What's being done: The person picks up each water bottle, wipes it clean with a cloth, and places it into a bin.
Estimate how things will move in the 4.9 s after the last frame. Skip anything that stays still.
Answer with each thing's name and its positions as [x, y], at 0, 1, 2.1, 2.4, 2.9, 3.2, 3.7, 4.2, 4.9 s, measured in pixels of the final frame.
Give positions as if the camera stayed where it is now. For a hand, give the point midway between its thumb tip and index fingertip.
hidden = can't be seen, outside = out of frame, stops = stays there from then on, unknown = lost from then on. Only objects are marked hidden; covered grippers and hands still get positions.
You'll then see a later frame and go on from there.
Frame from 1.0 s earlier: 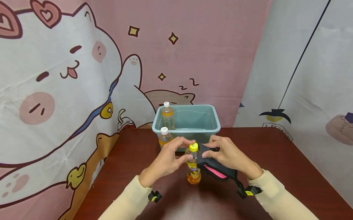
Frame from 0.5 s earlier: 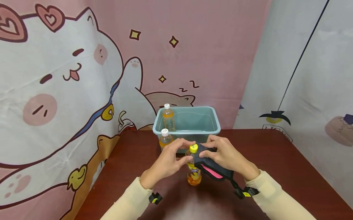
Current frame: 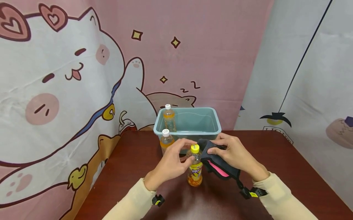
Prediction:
dark gray and pink cloth: [218, 163] [218, 168] [220, 176] [219, 186] [217, 191] [217, 191] [216, 184] [215, 170] [213, 168]
right hand: [212, 148] [210, 152] [210, 166] [207, 175] [207, 181] [206, 180] [206, 173] [206, 156] [204, 154]

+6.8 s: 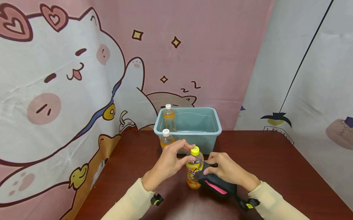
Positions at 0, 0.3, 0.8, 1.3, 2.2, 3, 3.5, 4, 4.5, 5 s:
yellow-capped drink bottle: [194, 169] [194, 169] [193, 170] [194, 169] [195, 169] [195, 169] [194, 169] [193, 169] [193, 169] [191, 156]
dark gray and pink cloth: [216, 183] [217, 175] [212, 169] [214, 170] [217, 191] [216, 184] [216, 172] [212, 167] [218, 169] [227, 169]
left hand: [198, 156] [198, 156] [197, 156] [198, 156] [198, 156] [198, 156] [198, 155] [198, 155] [198, 155] [195, 138]
right hand: [206, 171] [207, 162] [203, 154] [206, 157] [207, 183] [205, 174] [206, 160] [203, 155] [211, 154] [222, 156]

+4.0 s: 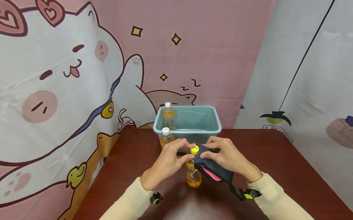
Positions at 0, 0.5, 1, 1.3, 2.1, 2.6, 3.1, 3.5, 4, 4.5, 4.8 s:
yellow-capped drink bottle: [193, 169] [193, 168] [192, 155] [192, 134] [188, 106] [185, 117] [186, 118] [185, 119] [181, 117] stops
white-capped drink bottle: [166, 140] [166, 140] [166, 140] [166, 140] [166, 140] [166, 140] [166, 140] [166, 140] [166, 140] [166, 140] [170, 147]
dark gray and pink cloth: [212, 167] [218, 168] [227, 168] [229, 169] [231, 170] [232, 169] [232, 171] [233, 172] [230, 172] [226, 169] [226, 166]
left hand: [198, 155] [198, 154] [196, 137] [194, 114] [192, 85] [188, 97] [186, 102] [185, 103] [185, 101] [179, 115] [176, 126]
right hand: [204, 154] [211, 153] [222, 156] [225, 156] [227, 156] [228, 156] [229, 159] [229, 159] [227, 160] [225, 158] [226, 155]

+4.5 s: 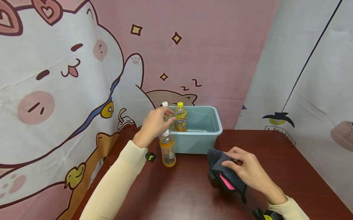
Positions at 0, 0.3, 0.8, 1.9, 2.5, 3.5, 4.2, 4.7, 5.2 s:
white-capped drink bottle: [168, 149] [168, 150] [169, 151] [191, 168] [193, 171] [196, 170] [196, 170] [195, 171] [193, 172]
dark gray and pink cloth: [226, 173] [226, 170] [224, 168] [214, 164] [210, 169] [215, 180] [216, 192] [215, 187] [211, 172]
left hand: [179, 116] [176, 128] [174, 136] [198, 154] [202, 154] stops
right hand: [225, 161] [227, 159] [225, 156] [215, 151] [207, 154] [209, 168] [207, 183] [207, 175] [206, 160]

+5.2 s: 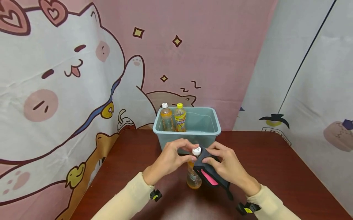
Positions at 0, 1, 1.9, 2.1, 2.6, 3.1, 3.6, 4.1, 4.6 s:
dark gray and pink cloth: [210, 170] [212, 173] [215, 193] [215, 193] [215, 192] [214, 182] [211, 172] stops
right hand: [205, 158] [208, 164] [209, 187] [207, 186] [206, 180] [206, 167] [207, 157] [203, 155] [205, 159]

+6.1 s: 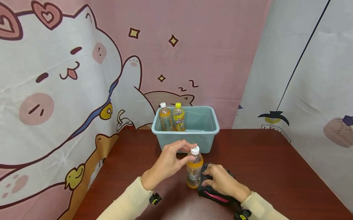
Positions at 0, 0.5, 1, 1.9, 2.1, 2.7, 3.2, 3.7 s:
dark gray and pink cloth: [215, 192] [213, 182] [213, 173] [209, 170] [213, 167] [214, 168] [206, 171] [213, 180]
right hand: [205, 180] [205, 167] [205, 159] [203, 155] [207, 154] [210, 155] [201, 158] [205, 166]

